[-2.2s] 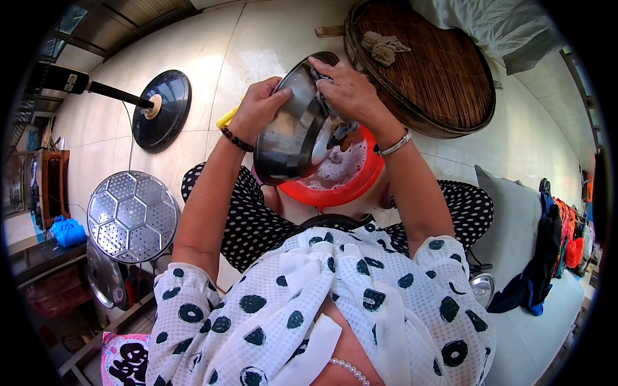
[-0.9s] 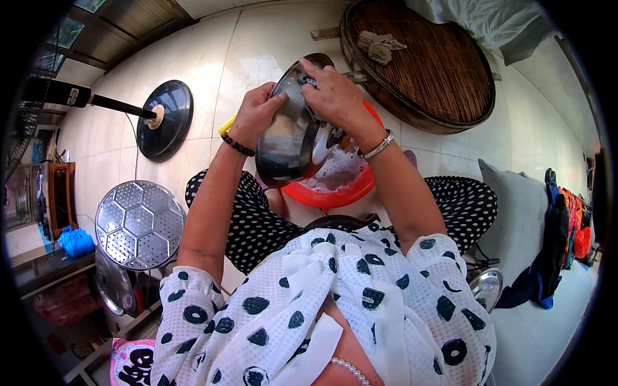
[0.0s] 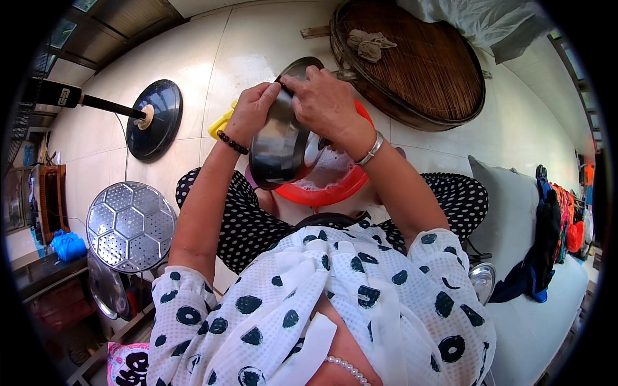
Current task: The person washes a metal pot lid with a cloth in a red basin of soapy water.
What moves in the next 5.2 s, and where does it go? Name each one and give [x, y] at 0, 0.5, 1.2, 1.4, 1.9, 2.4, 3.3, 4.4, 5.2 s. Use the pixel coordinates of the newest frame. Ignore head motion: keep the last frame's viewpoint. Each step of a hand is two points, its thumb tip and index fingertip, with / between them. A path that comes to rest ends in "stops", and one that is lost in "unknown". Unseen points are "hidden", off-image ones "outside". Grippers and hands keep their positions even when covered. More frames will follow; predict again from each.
steel pot lid with knob: [287, 130] [287, 133] [283, 143] [286, 139] [286, 141] [287, 140] [317, 138] [294, 133] [323, 130]
grey dishcloth: hidden hidden [312, 115] [331, 122] [333, 139] [335, 150] [311, 97] [307, 126] [316, 94]
left hand: [277, 86]/[282, 97] [280, 84]/[287, 96] [265, 116]/[272, 114] [270, 117]/[277, 115] [270, 113]/[277, 114] [269, 137]/[272, 131] [296, 116]/[304, 124] [324, 153]/[312, 133] [317, 152]/[316, 130]
right hand: [298, 99]/[289, 81] [310, 103]/[291, 87] [311, 93]/[296, 83] [318, 94]/[304, 81] [315, 100]/[298, 84] [343, 150]/[343, 134] [308, 103]/[310, 90] [309, 126]/[306, 111] [315, 90]/[310, 85]

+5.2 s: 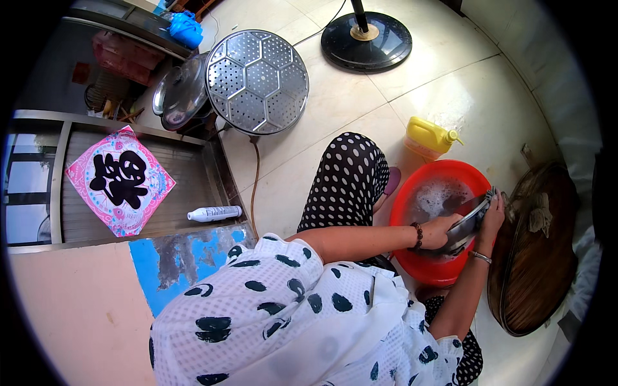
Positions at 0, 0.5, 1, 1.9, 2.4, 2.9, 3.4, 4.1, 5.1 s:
steel pot lid with knob: [465, 224] [451, 214] [445, 212] [431, 203] [429, 203] [446, 218] [454, 213] [475, 255] [478, 269]
grey dishcloth: [489, 198] [469, 199] [466, 223] [432, 247] [433, 246] [458, 197] [462, 234] hidden hidden
left hand: [448, 232]/[464, 220] [450, 200]/[448, 198] [443, 189]/[439, 191] [422, 169]/[420, 180] [417, 163]/[419, 174] [442, 185]/[435, 197] [438, 175]/[438, 180] [449, 293]/[455, 288] [428, 327]/[449, 325]
right hand: [492, 196]/[492, 187] [478, 195]/[480, 186] [478, 213]/[472, 208] [435, 253]/[447, 243] [434, 247]/[438, 239] [452, 202]/[460, 190] [464, 230]/[468, 222] [476, 268]/[468, 251] [482, 270]/[472, 262]

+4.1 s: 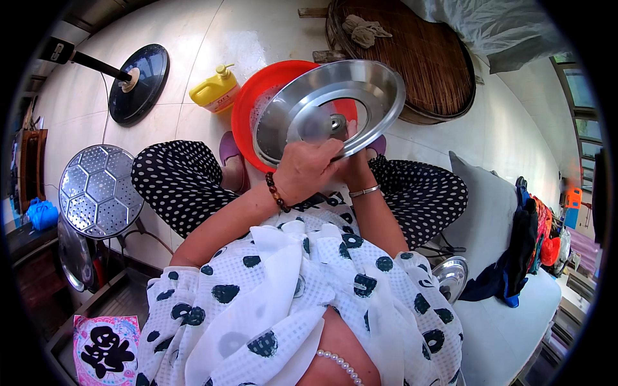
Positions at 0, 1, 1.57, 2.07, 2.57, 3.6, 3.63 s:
steel pot lid with knob: [328, 111] [345, 115] [347, 114] [305, 81] [314, 104] [422, 75] [420, 74]
left hand: [335, 157]/[334, 149] [360, 198]/[372, 175] [343, 185]/[355, 168] [272, 115]/[275, 105] [242, 122]/[242, 118] [296, 129]/[299, 123] [303, 124]/[305, 116]
right hand: [352, 118]/[332, 117] [361, 113]/[345, 118] [362, 109]/[348, 114] [350, 86]/[354, 85] [329, 96]/[335, 82] [415, 64]/[414, 58] [411, 67]/[410, 61]

